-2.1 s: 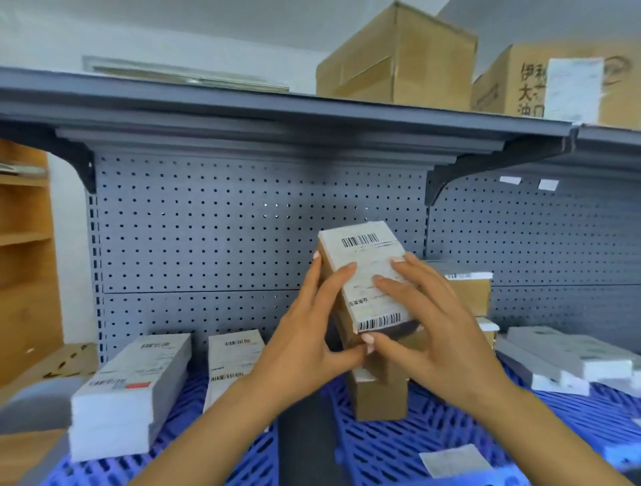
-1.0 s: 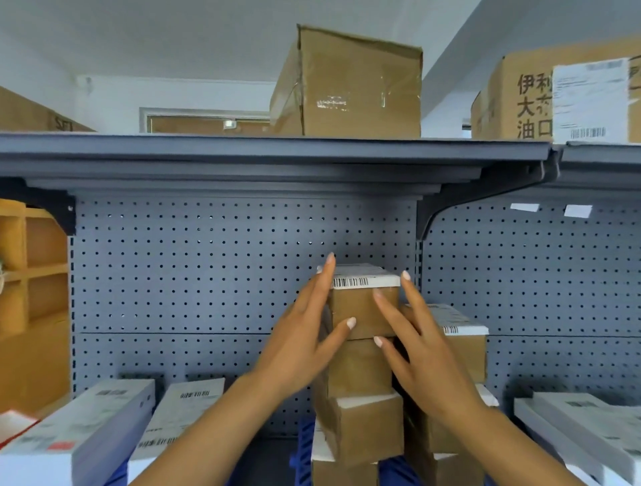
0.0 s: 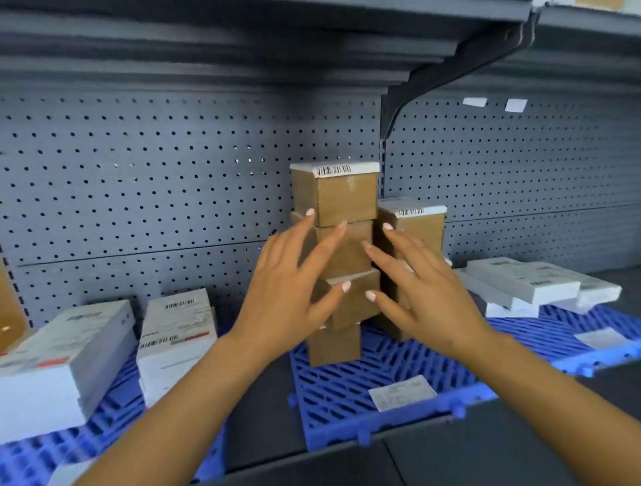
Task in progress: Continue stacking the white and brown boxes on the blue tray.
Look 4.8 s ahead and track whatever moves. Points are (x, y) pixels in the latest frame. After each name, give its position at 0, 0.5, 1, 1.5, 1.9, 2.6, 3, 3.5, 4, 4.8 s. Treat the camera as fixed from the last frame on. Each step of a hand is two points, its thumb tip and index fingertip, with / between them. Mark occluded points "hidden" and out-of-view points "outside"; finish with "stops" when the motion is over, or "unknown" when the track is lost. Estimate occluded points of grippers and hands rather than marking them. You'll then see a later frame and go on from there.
long white box with barcode: hidden outside outside outside outside outside outside (583, 483) (575, 479) outside
left hand: (347, 279)/(340, 220) (466, 418)/(464, 356) outside outside outside outside outside outside outside/(489, 485) outside
right hand: (369, 287)/(366, 242) (534, 430)/(526, 369) outside outside outside outside outside outside/(578, 480) outside/(574, 485) outside

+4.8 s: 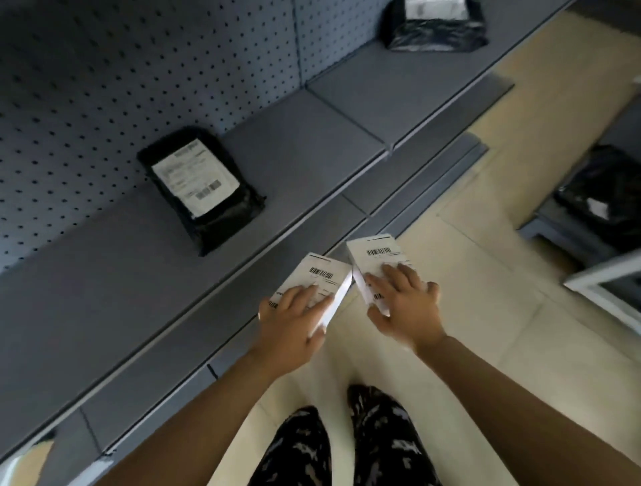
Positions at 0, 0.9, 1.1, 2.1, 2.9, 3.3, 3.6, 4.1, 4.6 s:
long white box with barcode: (314, 291) (346, 15) outside hidden hidden hidden hidden hidden hidden

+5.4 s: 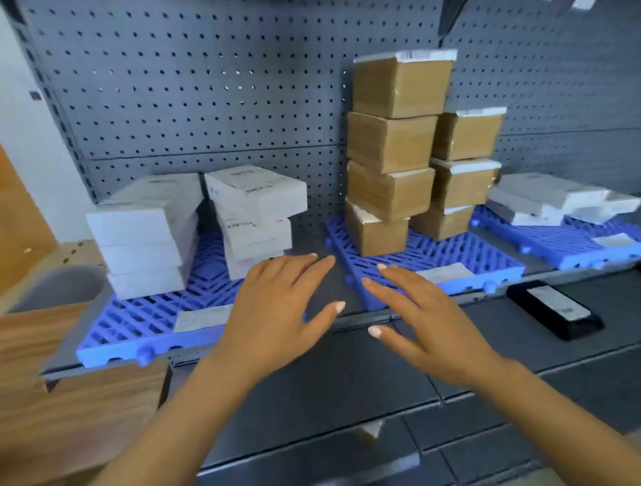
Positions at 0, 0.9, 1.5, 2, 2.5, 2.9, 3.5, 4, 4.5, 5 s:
brown box with white label: (372, 430) (372, 430) (372, 430) (372, 430) (374, 424) (373, 422) (473, 455) (568, 381) (619, 273) (614, 175)
left hand: (337, 301)/(326, 260) (463, 485)/(436, 452) outside/(376, 456) (367, 482)/(354, 453) (377, 477)/(362, 458) (373, 485)/(357, 460) outside/(442, 438) (563, 423)/(535, 357) (629, 319)/(595, 249) outside/(615, 157)
right hand: (368, 323)/(361, 277) outside/(499, 478) outside/(415, 459) (375, 450)/(368, 416) (377, 447)/(375, 412) (376, 448)/(374, 422) outside/(478, 460) (605, 438)/(587, 390) outside (640, 233)/outside

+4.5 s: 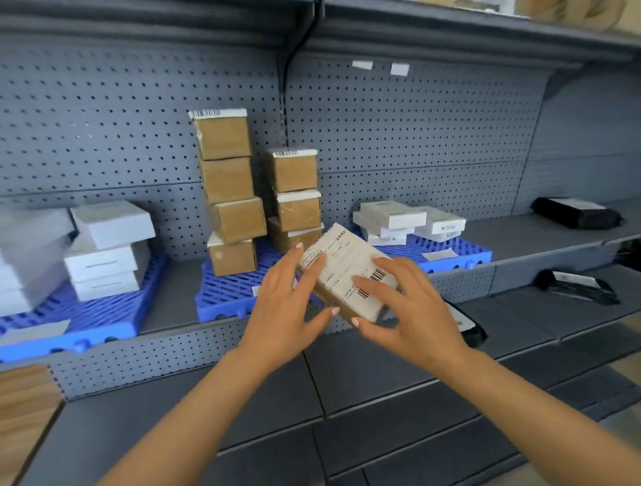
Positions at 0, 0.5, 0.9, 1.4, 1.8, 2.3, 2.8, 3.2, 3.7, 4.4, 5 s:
brown box with white label: (349, 274) (318, 200) (312, 156) (306, 126) (299, 130) (286, 141) (293, 138) (286, 132) stops
left hand: (338, 308)/(322, 255) (329, 255)/(293, 186) (321, 188)/(296, 129) (307, 145)/(287, 99) (308, 133)/(289, 94) (305, 147)/(295, 115) (306, 161)/(300, 124) (343, 174)/(341, 143) (405, 217)/(401, 193) (461, 225)/(450, 207) (443, 237)/(443, 216)
right hand: (357, 320)/(357, 281) (315, 239)/(327, 198) (322, 178)/(320, 154) (317, 170)/(310, 122) (320, 154)/(315, 115) (311, 158)/(306, 122) (324, 154)/(319, 119) (362, 173)/(354, 146) (450, 216)/(444, 197) (464, 226)/(451, 213) (455, 229)/(445, 213)

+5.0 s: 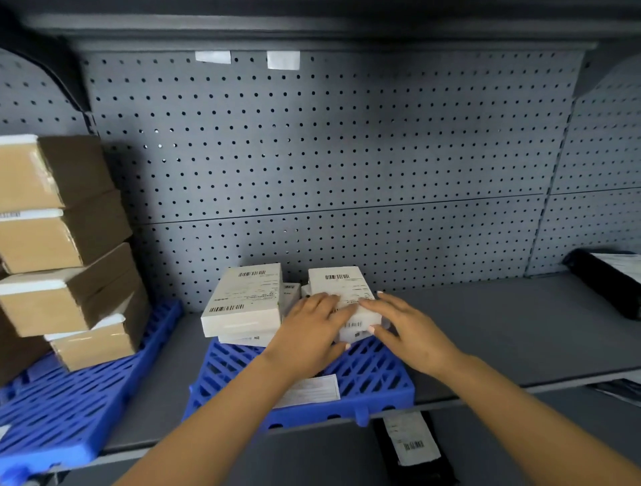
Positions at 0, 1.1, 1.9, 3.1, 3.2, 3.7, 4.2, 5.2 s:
stack of two flat white boxes: (344, 302) (345, 295) (346, 292) (346, 293) (346, 293) (346, 293) (338, 289) (338, 289)
left hand: (344, 342)/(352, 301) (336, 320)/(339, 280) (331, 310)/(341, 276) (332, 307)/(341, 280) (330, 307)/(339, 280) (326, 307)/(333, 276) (328, 323)/(309, 271) (234, 330)/(234, 278)
right hand: (371, 326)/(358, 296) (367, 310)/(357, 283) (366, 305)/(354, 280) (364, 308)/(355, 283) (365, 307)/(354, 281) (365, 305)/(353, 278) (345, 307)/(333, 264) (257, 327)/(253, 274)

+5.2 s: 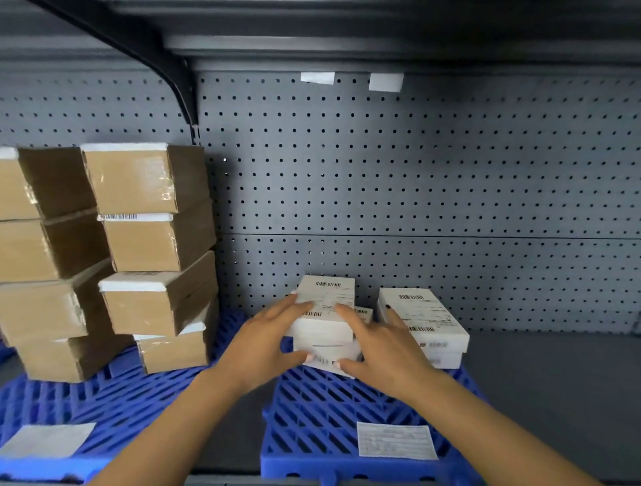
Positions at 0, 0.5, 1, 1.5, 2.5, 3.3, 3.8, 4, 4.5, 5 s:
stack of three flat white boxes: (327, 323) (323, 323) (315, 324) (316, 320) (317, 318) (322, 319) (322, 319) (321, 320) (315, 315) (315, 315)
left hand: (309, 355)/(314, 298) (308, 350)/(311, 301) (299, 352)/(300, 303) (295, 347)/(301, 300) (298, 346)/(290, 296) (304, 333)/(299, 289) (303, 331)/(299, 285) (309, 332)/(292, 271) (406, 345)/(408, 292) (405, 353)/(414, 309)
right hand: (336, 355)/(336, 297) (339, 357)/(335, 297) (343, 358)/(327, 300) (345, 336)/(329, 292) (340, 337)/(328, 288) (340, 326)/(329, 292) (340, 327)/(331, 290) (343, 328)/(337, 280) (437, 354)/(430, 303) (443, 359)/(437, 308)

